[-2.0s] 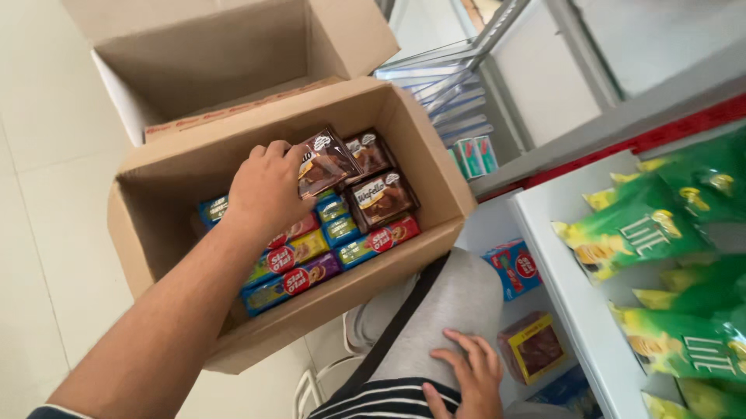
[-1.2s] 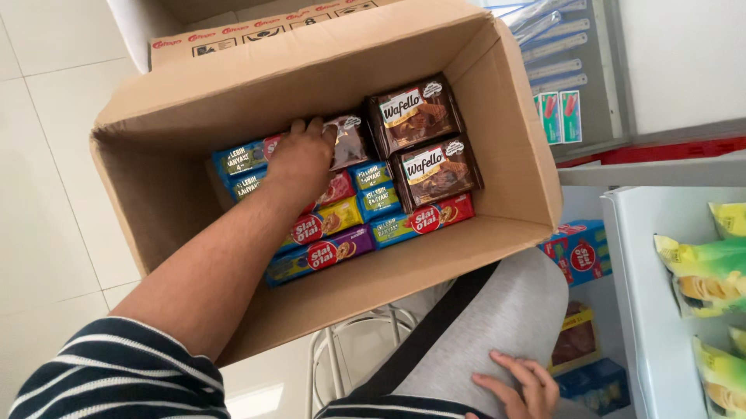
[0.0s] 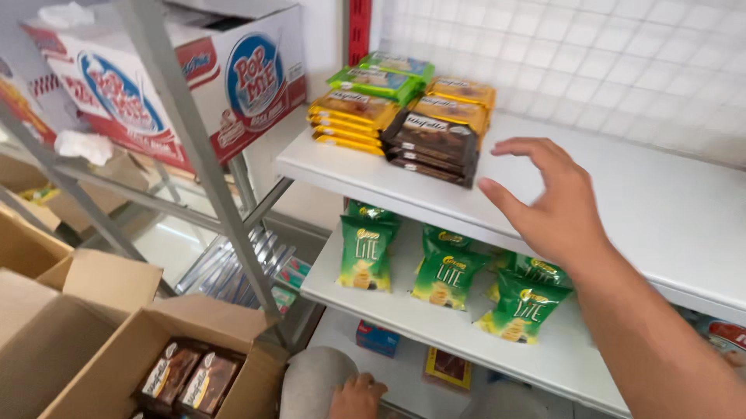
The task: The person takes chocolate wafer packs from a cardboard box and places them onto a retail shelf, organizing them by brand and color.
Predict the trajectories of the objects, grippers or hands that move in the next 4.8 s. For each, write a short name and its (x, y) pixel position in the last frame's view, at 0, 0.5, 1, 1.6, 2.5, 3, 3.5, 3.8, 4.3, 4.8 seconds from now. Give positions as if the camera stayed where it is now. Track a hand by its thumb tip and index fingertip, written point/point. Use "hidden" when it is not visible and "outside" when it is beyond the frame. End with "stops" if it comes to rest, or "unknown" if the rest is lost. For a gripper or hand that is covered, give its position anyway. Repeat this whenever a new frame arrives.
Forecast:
brown Wafello chocolate wafer pack: (431, 133) (433, 140) (451, 128) (484, 111) (521, 78) (514, 93) (513, 87) (524, 87) (523, 94) (379, 205)
right hand: (479, 184)/(490, 157) (433, 173)/(452, 133) (450, 166)/(475, 111) (489, 165)/(545, 63) (488, 117)/(522, 74) (525, 104)/(533, 89) (518, 109)/(574, 70) (499, 111)/(524, 77) (538, 106)/(547, 91) (424, 205)/(433, 169)

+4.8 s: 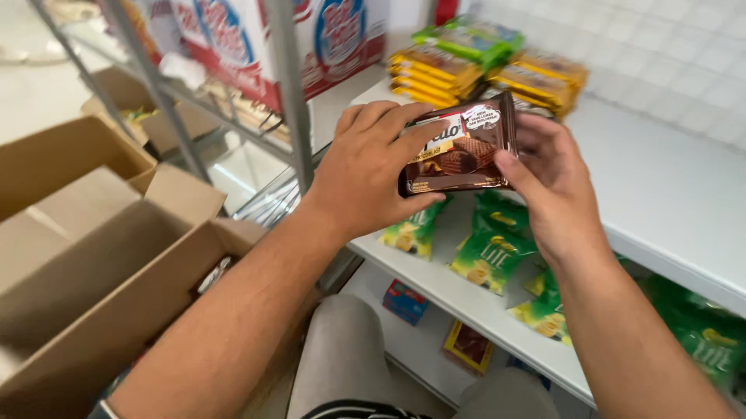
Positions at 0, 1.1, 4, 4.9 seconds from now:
brown Wafello chocolate wafer pack: (456, 148) (185, 340) hidden hidden
brown Wafello chocolate wafer pack: hidden hidden (608, 63) (731, 1)
left hand: (437, 198)/(441, 125) (199, 356)/(178, 338) (430, 295)/(429, 294) (608, 47)/(587, 27)
right hand: (500, 158)/(516, 126) (336, 381)/(341, 376) (558, 131)/(608, 62) (663, 75)/outside

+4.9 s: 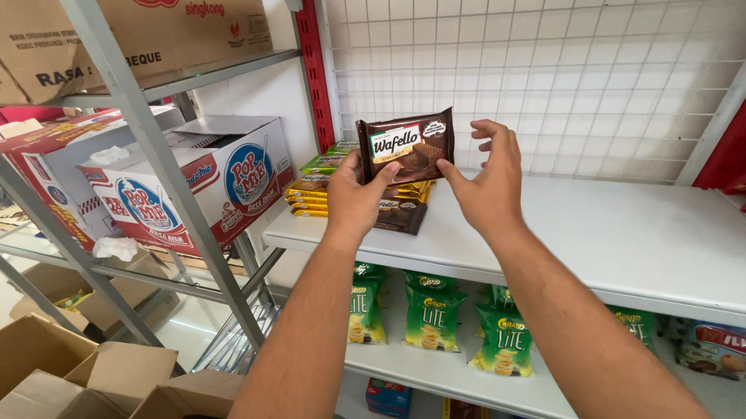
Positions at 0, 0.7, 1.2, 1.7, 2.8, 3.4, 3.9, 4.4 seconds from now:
brown Wafello chocolate wafer pack: (407, 148) (429, 151) (420, 150) (418, 151) (175, 388) outside outside outside
left hand: (397, 164)/(384, 154) (404, 173)/(370, 136) (405, 173)/(385, 156) (430, 182)/(411, 144) outside/(149, 383) outside outside outside
right hand: (442, 167)/(475, 128) (442, 159)/(448, 147) (434, 160)/(469, 134) (446, 160)/(443, 147) outside outside outside outside

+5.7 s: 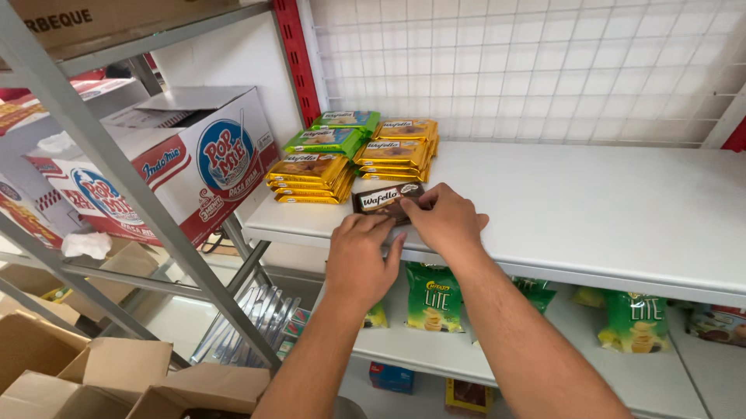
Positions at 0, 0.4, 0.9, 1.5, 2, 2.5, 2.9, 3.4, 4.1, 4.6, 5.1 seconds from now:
brown Wafello chocolate wafer pack: (389, 203) (421, 171) (426, 136) (438, 130) (442, 139) (432, 140) (425, 136) (423, 144) (178, 400) outside outside
left hand: (401, 235)/(395, 221) (385, 198)/(349, 165) (405, 154)/(390, 136) (465, 179)/(431, 137) (409, 158)/(389, 133) (440, 167)/(418, 145) (408, 158)/(373, 115) (406, 165)/(356, 113) outside/(155, 390) outside outside
right hand: (405, 203)/(422, 206) (441, 181)/(456, 158) (450, 152)/(465, 124) (419, 162)/(440, 130) (457, 148)/(465, 134) (436, 145)/(444, 130) (456, 147)/(453, 132) (457, 150)/(452, 140) (252, 372)/(258, 352) outside outside

